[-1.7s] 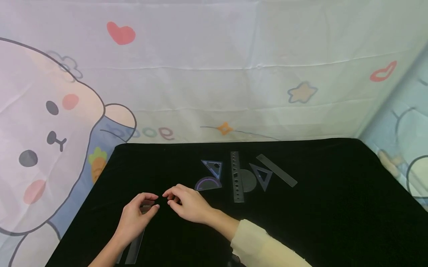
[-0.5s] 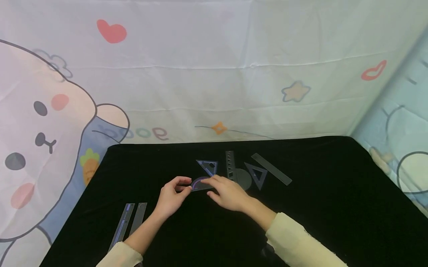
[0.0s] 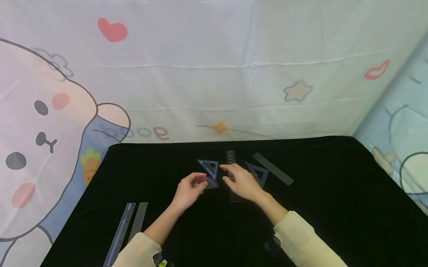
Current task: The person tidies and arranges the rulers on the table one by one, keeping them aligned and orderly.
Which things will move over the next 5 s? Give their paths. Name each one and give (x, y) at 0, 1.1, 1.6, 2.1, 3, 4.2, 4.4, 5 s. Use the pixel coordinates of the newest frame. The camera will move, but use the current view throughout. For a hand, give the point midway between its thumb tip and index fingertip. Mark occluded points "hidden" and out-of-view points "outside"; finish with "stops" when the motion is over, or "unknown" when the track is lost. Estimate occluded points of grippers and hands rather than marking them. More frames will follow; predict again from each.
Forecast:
left hand: (206, 176) (225, 174) stops
right hand: (220, 169) (235, 168) (235, 171) (234, 172) stops

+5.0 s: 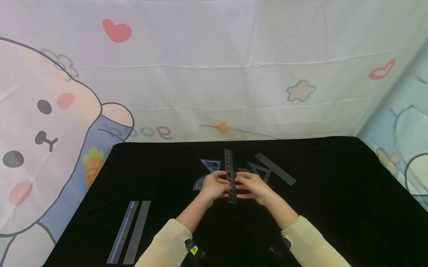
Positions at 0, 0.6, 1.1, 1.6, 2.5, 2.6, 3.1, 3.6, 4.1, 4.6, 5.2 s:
clear stencil ruler with shape cutouts: (231, 176) (231, 176) (233, 185) (233, 193) (223, 200) (221, 201) (211, 206) (200, 208) (190, 213) (178, 216) (168, 219)
left hand: (227, 177) (226, 179) (227, 187) (227, 197) (217, 205) (215, 206) (205, 210) (196, 213) (186, 217) (174, 220) (164, 224)
right hand: (234, 173) (233, 169) (234, 165) (235, 164) (228, 167) (226, 167) (216, 170) (207, 173) (199, 176) (189, 179) (179, 182)

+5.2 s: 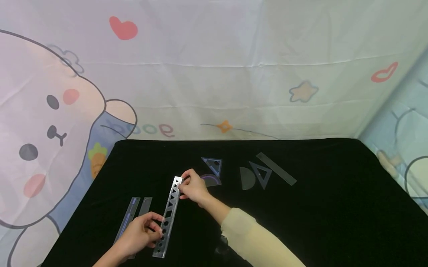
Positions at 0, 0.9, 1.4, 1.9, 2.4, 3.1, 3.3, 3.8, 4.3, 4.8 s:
clear stencil ruler with shape cutouts: (169, 216) (157, 219) (156, 219) (155, 219) (155, 219) (155, 220) (156, 219) (156, 219) (158, 221) (158, 221)
left hand: (165, 221) (154, 226) (151, 225) (151, 225) (152, 225) (151, 226) (152, 225) (154, 221) (158, 210) (165, 204)
right hand: (181, 179) (170, 182) (169, 182) (168, 183) (168, 184) (168, 185) (168, 185) (168, 184) (170, 186) (175, 190)

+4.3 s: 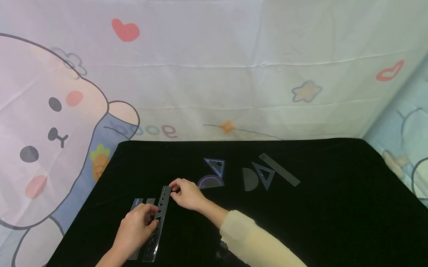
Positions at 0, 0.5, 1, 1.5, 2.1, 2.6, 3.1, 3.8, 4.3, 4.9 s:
left hand: (161, 211) (167, 205) (174, 194) (187, 186) (205, 180) (221, 179) (236, 180) (251, 176) (262, 173) (272, 170)
right hand: (172, 187) (178, 191) (187, 194) (201, 191) (222, 185) (242, 172) (259, 163) (275, 159) (280, 157) (281, 157)

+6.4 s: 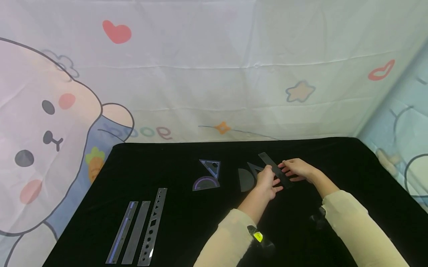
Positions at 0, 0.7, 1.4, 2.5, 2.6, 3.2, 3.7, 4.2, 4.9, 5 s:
plain clear straight ruler: (276, 170) (275, 170) (270, 169) (252, 182) (251, 184) (240, 191) (227, 196) (216, 200) (198, 204) (195, 206)
left hand: (265, 165) (265, 165) (261, 162) (239, 158) (238, 158) (232, 161) (223, 163) (213, 167) (197, 173) (195, 175)
right hand: (276, 162) (275, 165) (271, 165) (254, 177) (253, 179) (241, 183) (230, 185) (218, 190) (200, 198) (197, 199)

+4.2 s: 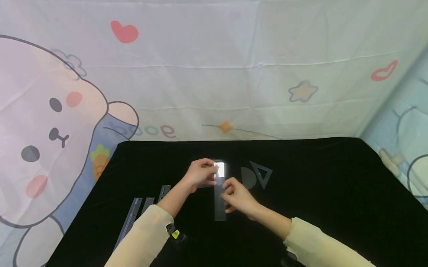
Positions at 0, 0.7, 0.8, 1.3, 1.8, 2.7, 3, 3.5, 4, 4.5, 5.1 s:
plain clear straight ruler: (220, 191) (201, 198) (198, 200) (188, 208) (180, 215) (172, 224) (172, 225) stops
left hand: (216, 165) (200, 171) (198, 172) (190, 179) (183, 183) (176, 191) (176, 192) (177, 193) stops
right hand: (220, 188) (202, 195) (200, 196) (191, 205) (183, 212) (176, 220) (176, 220) (182, 204) (185, 198) stops

